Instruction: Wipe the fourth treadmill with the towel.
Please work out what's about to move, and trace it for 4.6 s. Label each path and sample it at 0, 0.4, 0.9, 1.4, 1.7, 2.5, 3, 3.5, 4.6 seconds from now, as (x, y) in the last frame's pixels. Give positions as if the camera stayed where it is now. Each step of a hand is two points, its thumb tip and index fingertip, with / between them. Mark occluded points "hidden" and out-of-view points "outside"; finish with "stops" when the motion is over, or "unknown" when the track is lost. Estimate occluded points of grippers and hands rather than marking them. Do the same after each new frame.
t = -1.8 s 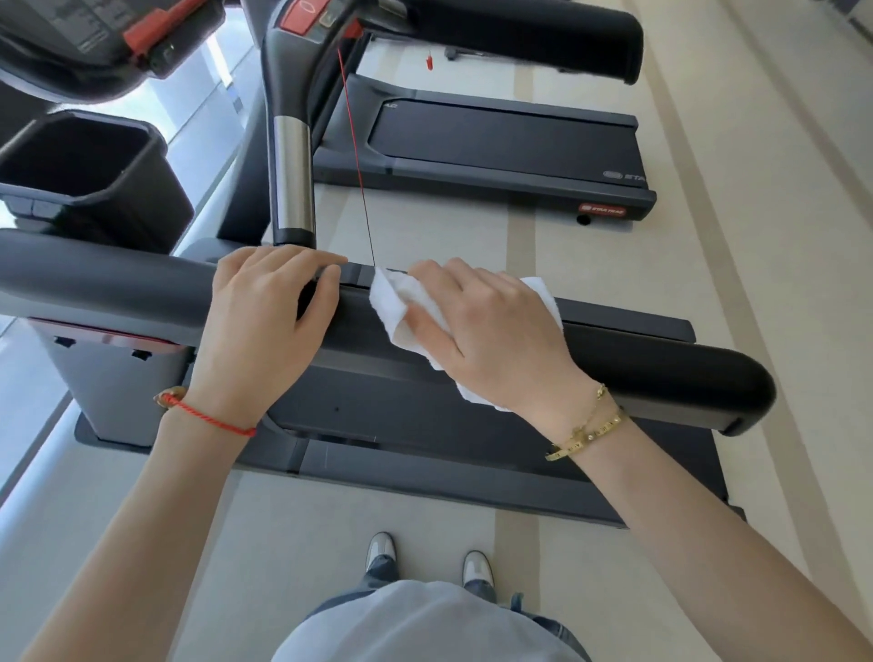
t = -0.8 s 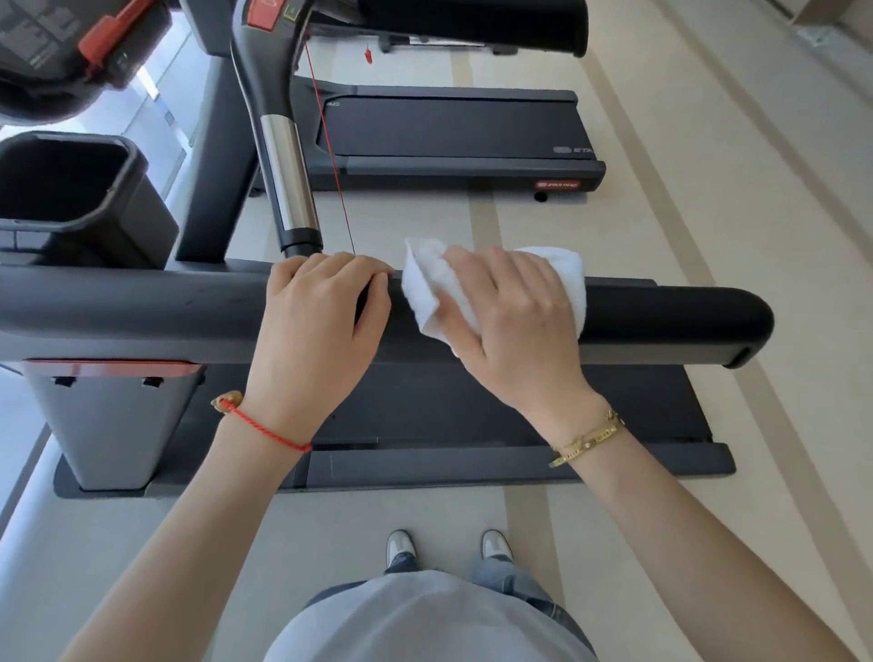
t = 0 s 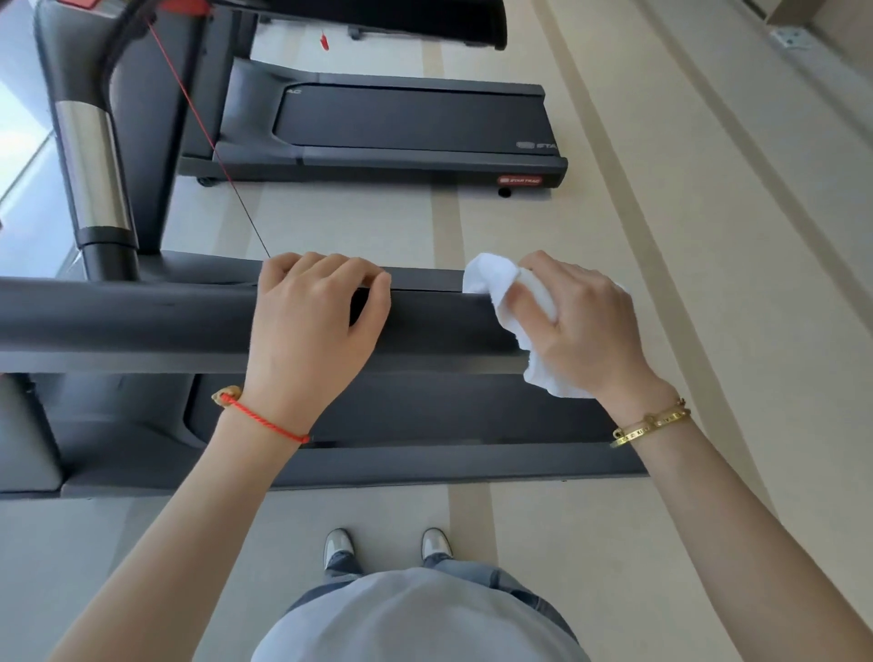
white towel: (529, 314) (498, 321) (464, 314) (364, 309) (416, 308) (500, 308) (545, 314) (542, 318) (284, 303)
left hand: (375, 270)/(370, 288) (367, 269)/(358, 302) (324, 262)/(324, 285) (245, 261)/(248, 300) (242, 259)/(242, 303) (341, 263)/(345, 289) (404, 261)/(403, 289) (403, 265)/(408, 282) (183, 252)/(197, 278)
right hand: (514, 283)/(531, 295) (463, 276)/(479, 294) (428, 266)/(446, 293) (322, 264)/(354, 282) (381, 267)/(416, 288) (469, 282)/(497, 288) (521, 278)/(529, 304) (512, 284)/(516, 293) (220, 257)/(268, 274)

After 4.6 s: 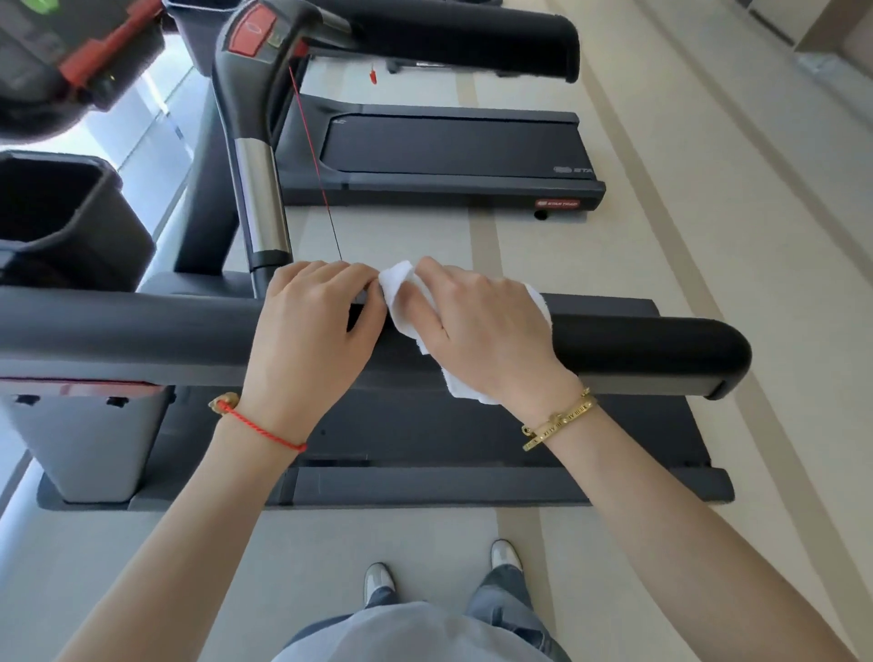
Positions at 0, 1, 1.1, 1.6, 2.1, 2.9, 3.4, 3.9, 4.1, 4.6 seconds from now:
white towel: (457, 325) (637, 329) (659, 333) (717, 336) (636, 344) (301, 313) (196, 311) (152, 304) (240, 315) (136, 302)
left hand: (366, 277)/(367, 301) (513, 306)/(515, 303) (538, 309)/(534, 313) (549, 300)/(530, 327) (541, 306)/(531, 318) (86, 258)/(120, 252) (12, 272)/(65, 297) (38, 271)/(63, 304) (27, 268)/(68, 294) (33, 273)/(64, 280)
right hand: (412, 282)/(434, 298) (613, 339)/(620, 300) (643, 329)/(644, 303) (733, 311)/(714, 326) (609, 296)/(621, 313) (255, 308)/(293, 282) (145, 309)/(204, 273) (84, 298)/(157, 269) (186, 302)/(246, 280) (62, 318)/(142, 272)

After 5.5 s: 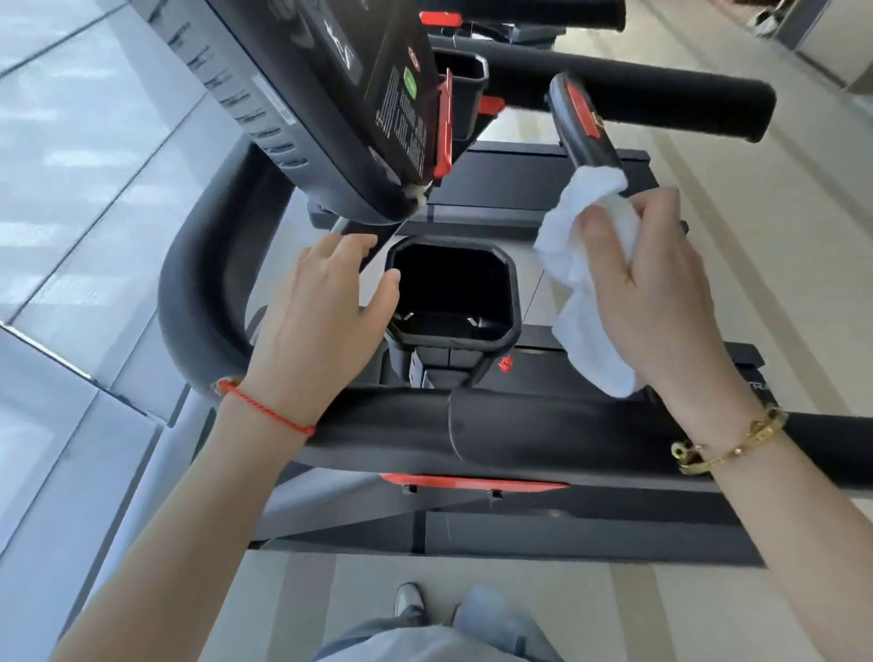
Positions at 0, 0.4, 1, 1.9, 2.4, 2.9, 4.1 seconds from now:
white towel: (587, 280) (528, 317) (443, 250) (471, 260) (507, 290) (492, 277) (414, 251)
left hand: (389, 268)/(370, 234) (389, 253)/(382, 247) (389, 252)/(394, 263) (393, 257)/(403, 236) (394, 257)/(402, 239) (391, 256)/(402, 239) (394, 257)/(402, 251)
right hand: (596, 207)/(613, 224) (505, 281)/(516, 253) (444, 255)/(429, 229) (449, 254)/(444, 234) (473, 253)/(486, 240) (465, 248)/(475, 223) (421, 257)/(410, 227)

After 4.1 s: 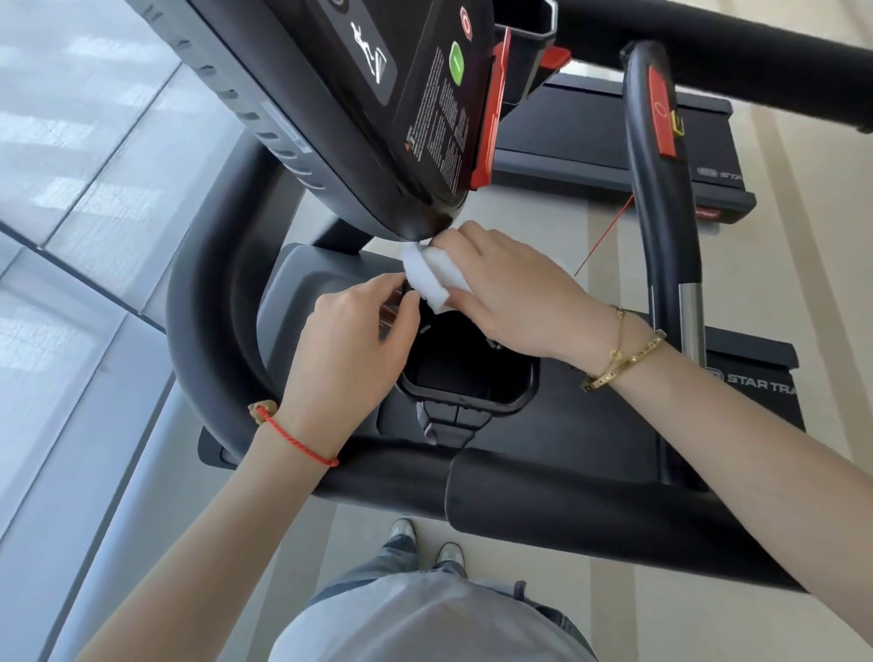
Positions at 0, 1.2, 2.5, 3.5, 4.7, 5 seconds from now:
white towel: (436, 273) (534, 334) (487, 403) (476, 399) (475, 347) (494, 352)
left hand: (411, 289)/(422, 278) (409, 284)/(417, 284) (396, 293)/(414, 290) (409, 275)/(430, 255) stops
right hand: (443, 283)/(435, 243) (501, 306)/(523, 271) (419, 368)/(465, 381) (412, 361)/(428, 399) (481, 364)/(461, 358) (507, 371)/(490, 371)

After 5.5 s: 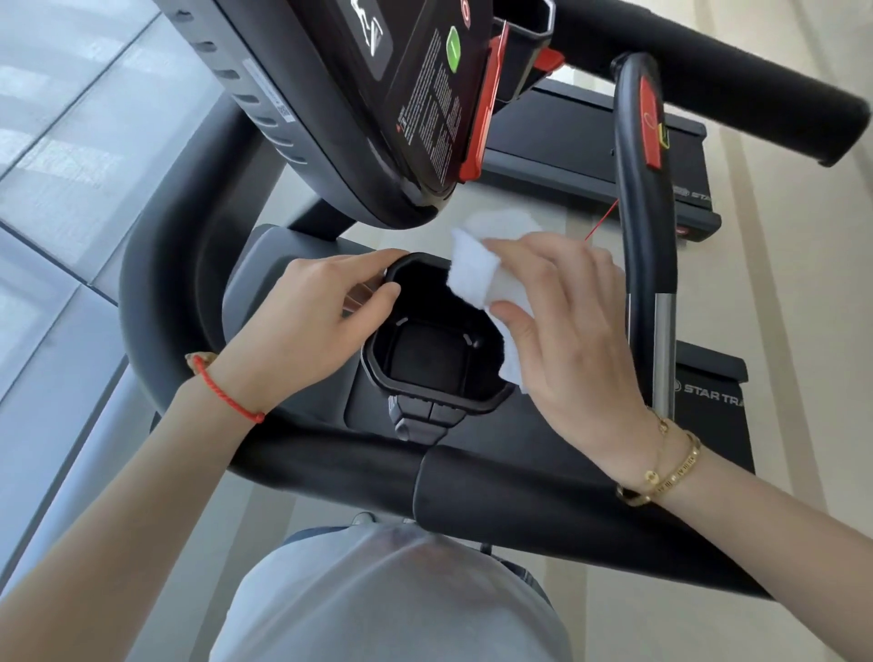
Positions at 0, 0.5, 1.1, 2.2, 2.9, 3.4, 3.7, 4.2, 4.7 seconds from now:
white towel: (498, 280) (505, 304) (456, 281) (501, 343) (501, 349) (492, 301) (468, 262) (449, 279) (459, 290)
left hand: (392, 284)/(411, 253) (396, 283)/(407, 255) (395, 281)/(408, 271) (396, 279)/(406, 266) (400, 276)/(414, 256) (398, 277)/(406, 262) (398, 276)/(407, 265) (395, 280)/(399, 279) (398, 280)/(406, 271)
right hand: (501, 289)/(498, 240) (477, 294)/(473, 249) (431, 277)/(432, 245) (439, 374)/(446, 363) (448, 369)/(458, 360) (489, 298)/(473, 262) (464, 263)/(459, 216) (445, 286)/(428, 240) (433, 288)/(434, 254)

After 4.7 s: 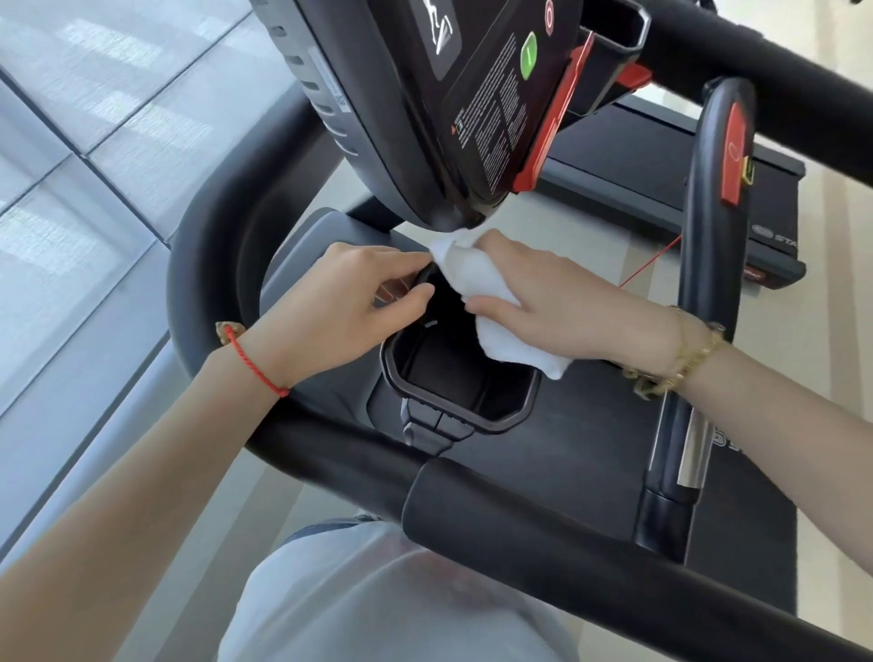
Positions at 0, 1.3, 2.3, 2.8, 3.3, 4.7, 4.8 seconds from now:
white towel: (491, 303) (459, 356) (405, 377) (417, 338) (431, 406) (487, 309) (494, 323)
left hand: (430, 283)/(440, 275) (390, 306)/(435, 281) (337, 268)/(409, 238) (368, 279)/(432, 250) (382, 293)/(431, 254) (416, 339)/(437, 252) (413, 333)/(435, 252)
right hand: (464, 297)/(473, 263) (514, 398)/(521, 371) (387, 349)/(412, 360) (397, 280)/(408, 300) (415, 421)/(408, 374) (476, 324)/(473, 264) (494, 341)/(481, 282)

